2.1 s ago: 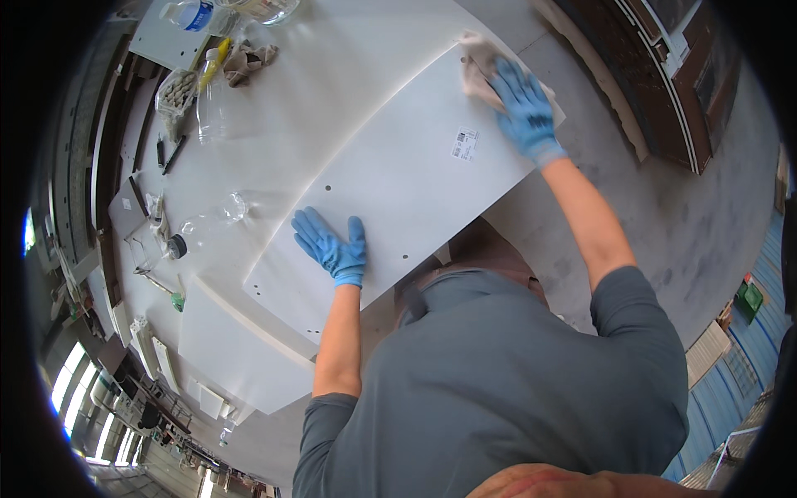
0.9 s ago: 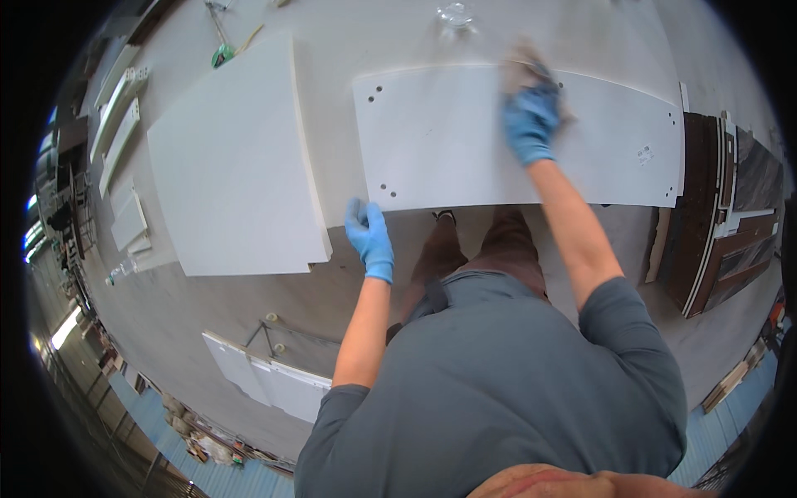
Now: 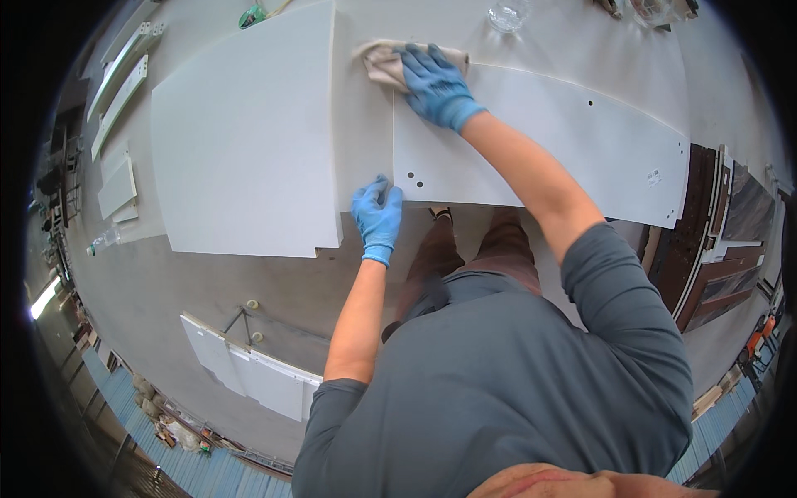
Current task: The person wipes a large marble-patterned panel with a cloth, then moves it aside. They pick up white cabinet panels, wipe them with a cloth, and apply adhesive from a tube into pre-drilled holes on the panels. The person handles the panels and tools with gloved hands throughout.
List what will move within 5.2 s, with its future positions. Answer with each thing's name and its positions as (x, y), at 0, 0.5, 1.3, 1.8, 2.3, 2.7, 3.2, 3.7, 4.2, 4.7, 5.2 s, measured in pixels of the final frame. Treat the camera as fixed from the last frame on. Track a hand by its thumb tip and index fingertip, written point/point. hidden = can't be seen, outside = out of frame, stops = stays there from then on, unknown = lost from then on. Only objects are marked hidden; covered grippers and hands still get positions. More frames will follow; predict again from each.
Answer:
beige wiping cloth: (401, 65) (610, 93) (475, 172) (503, 164) (682, 122) (678, 108) (630, 38) (627, 38) (630, 43) (629, 37) (630, 35)
left hand: (394, 190)/(383, 183) (390, 188)/(379, 182) (378, 170)/(362, 164) (442, 158)/(404, 136) (442, 153)/(402, 130) (438, 156)/(397, 133) (440, 107)/(407, 84) outside outside outside outside
right hand: (412, 96)/(405, 66) (603, 100)/(607, 83) (504, 201)/(492, 184) (527, 183)/(523, 162) (679, 120)/(688, 110) (681, 117)/(686, 105) (628, 44)/(636, 31) stops

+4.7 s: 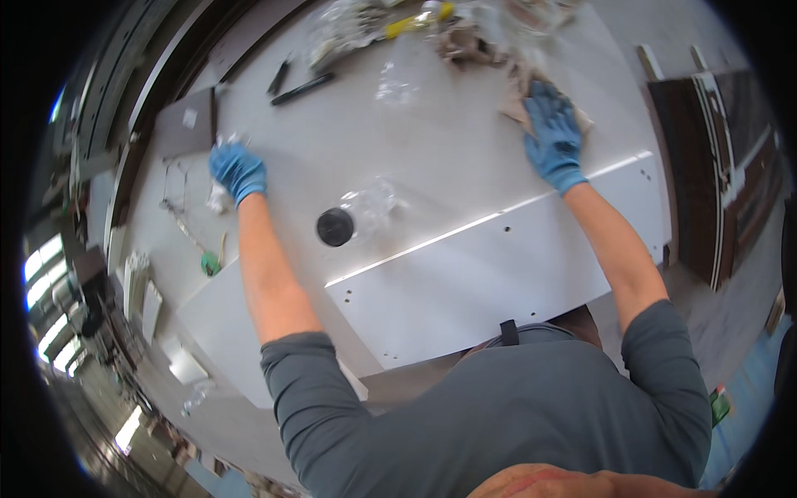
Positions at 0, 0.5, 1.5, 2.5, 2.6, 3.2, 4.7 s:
beige wiping cloth: (538, 102) (539, 97) (558, 99) stops
white adhesive tube: (228, 146) (217, 157) (596, 201) (703, 168) (701, 167) (684, 163) (679, 166)
left hand: (242, 149)/(237, 135) (225, 157)/(218, 161) (605, 225)/(606, 181) (658, 157)/(659, 154) (657, 158)/(659, 154) (654, 164)/(655, 158) unknown
right hand: (528, 126)/(528, 95) (533, 127)/(534, 99) (637, 266)/(633, 199) (707, 167)/(699, 159) (702, 165)/(695, 157) (685, 152)/(676, 156) (679, 154)/(674, 153)

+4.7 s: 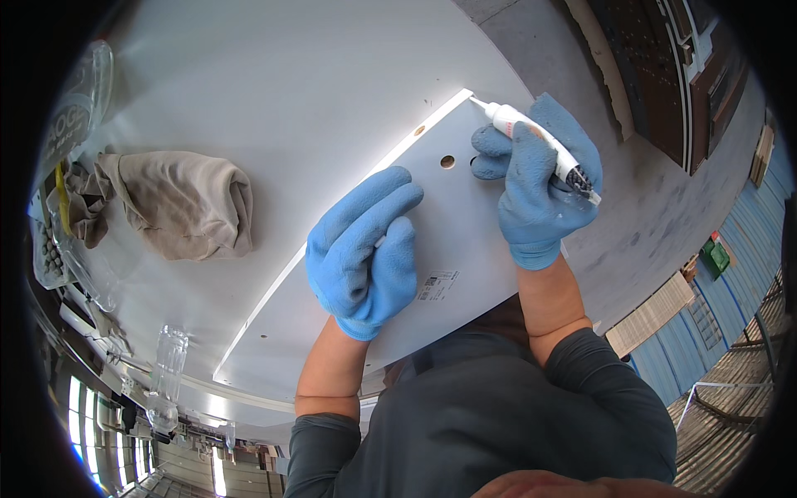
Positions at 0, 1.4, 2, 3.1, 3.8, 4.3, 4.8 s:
white adhesive tube: (536, 143) (539, 157) (540, 349) (446, 377) (442, 241) (513, 206) (580, 131)
right hand: (526, 120)/(509, 114) (536, 135)/(512, 145) (546, 360)/(497, 325) (420, 380)/(394, 372) (471, 248)/(442, 201) (440, 242)/(473, 200) (595, 150)/(582, 111)

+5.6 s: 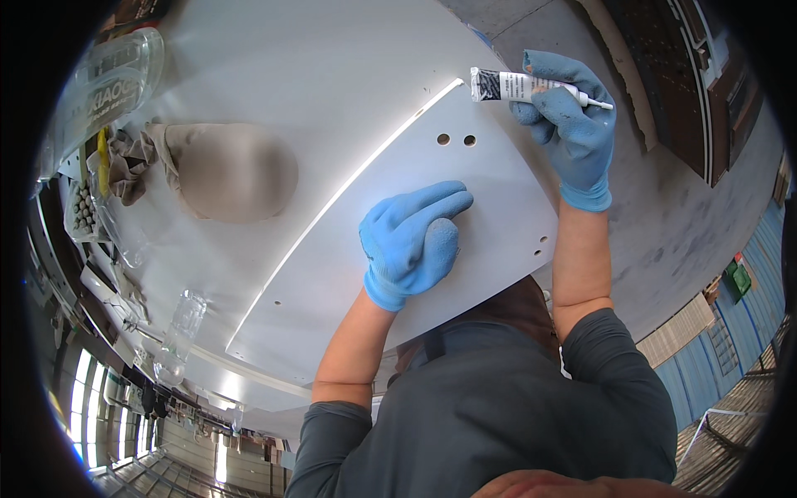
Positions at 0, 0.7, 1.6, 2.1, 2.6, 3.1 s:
white adhesive tube: (529, 88) (514, 81) (531, 68) (544, 54) (335, 273) (128, 247)
left hand: (452, 216)/(463, 200) (450, 213)/(461, 198) (451, 211)/(462, 196) (442, 209)/(454, 194) (285, 265)/(332, 224) (128, 238)/(122, 237)
right hand: (541, 86)/(525, 61) (528, 84)/(508, 52) (548, 71)/(525, 46) (568, 57)/(542, 28) (350, 268)/(309, 272) (294, 310)/(259, 307)

